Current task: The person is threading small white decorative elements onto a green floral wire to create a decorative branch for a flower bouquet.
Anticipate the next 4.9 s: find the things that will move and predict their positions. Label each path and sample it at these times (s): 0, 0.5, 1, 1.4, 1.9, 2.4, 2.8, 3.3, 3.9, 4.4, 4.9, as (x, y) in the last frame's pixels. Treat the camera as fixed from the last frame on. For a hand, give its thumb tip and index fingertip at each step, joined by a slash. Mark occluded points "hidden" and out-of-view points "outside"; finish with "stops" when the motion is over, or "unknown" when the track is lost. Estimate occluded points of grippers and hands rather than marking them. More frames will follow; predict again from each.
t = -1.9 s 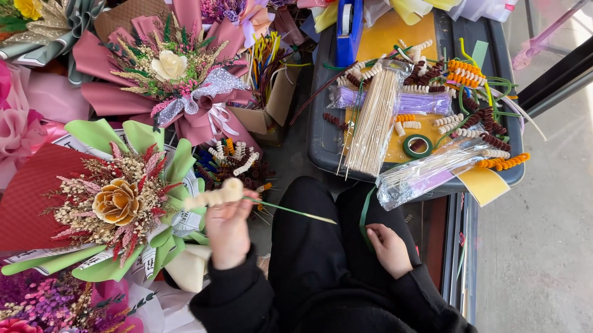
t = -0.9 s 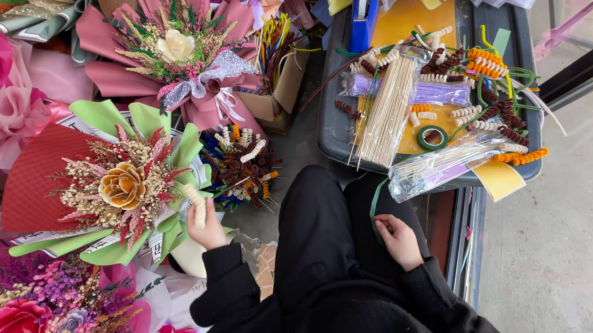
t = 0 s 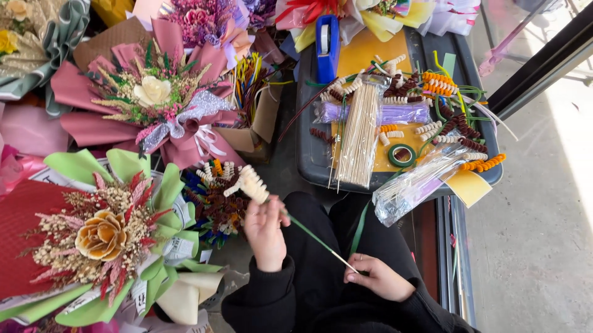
cream coil flower on green stem: (271, 203) (357, 132) (336, 102) (383, 110) (368, 101) (358, 107) stops
cream pipe cleaner coil: (429, 128) (429, 128) (429, 128) (429, 128) (429, 128) (429, 128) (429, 128) (429, 128) (429, 128) (423, 128) (384, 168)
strip of green floral tape: (359, 231) (359, 222) (359, 222) (360, 221) (360, 221) (360, 220) (360, 220) (377, 238) stops
left hand: (273, 201)/(274, 197) (346, 217)/(354, 211) (328, 163)/(331, 158) (334, 154)/(333, 157) (340, 155)/(333, 154) (327, 161)/(326, 162) (324, 161)/(318, 161) (344, 231)/(347, 229) (336, 238)/(352, 236) (339, 233)/(350, 226) (348, 229)/(349, 222)
right hand: (346, 277)/(345, 282) (335, 254)/(336, 240) (340, 248)/(336, 243) (341, 248)/(337, 245) (342, 248)/(338, 244) (341, 247)/(337, 245) (344, 246)/(338, 242) (390, 223)/(387, 211) (443, 129)/(446, 123) (429, 134)/(432, 124) (388, 180)/(386, 172)

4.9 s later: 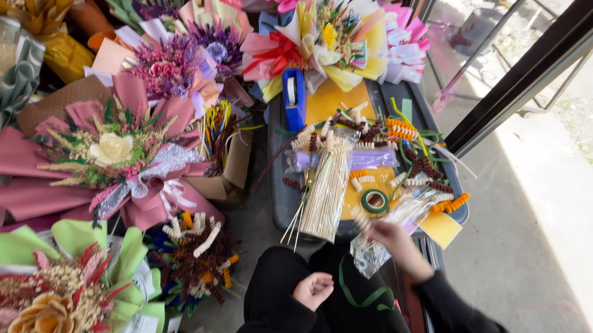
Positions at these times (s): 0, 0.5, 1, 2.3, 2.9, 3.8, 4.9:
cream pipe cleaner coil: (362, 220) (317, 307) stops
left hand: (332, 287)/(332, 278) (335, 312)/(332, 305) (337, 315)/(330, 301) (333, 310)/(325, 305) (333, 307)/(329, 301) (340, 318)/(335, 305) (333, 308)/(330, 300)
right hand: (367, 234)/(364, 224) (335, 327)/(333, 310) (334, 320)/(337, 310) (330, 329)/(332, 315) (331, 324)/(333, 317) (335, 316)/(336, 313) (334, 316)/(332, 307)

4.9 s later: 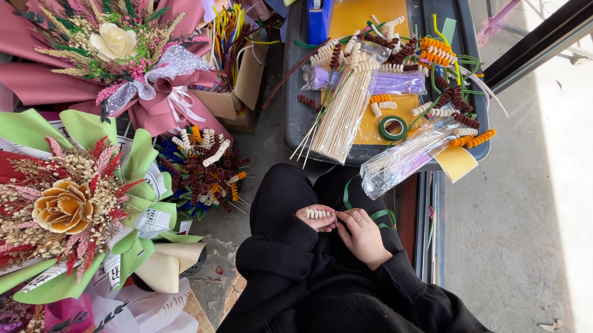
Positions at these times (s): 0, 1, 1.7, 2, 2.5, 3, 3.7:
right hand: (336, 221)/(336, 213) (345, 219)/(338, 212) (345, 222)/(339, 218) (345, 221)/(339, 216) (342, 217)/(342, 214) (340, 215)/(341, 214) (434, 149)/(435, 146)

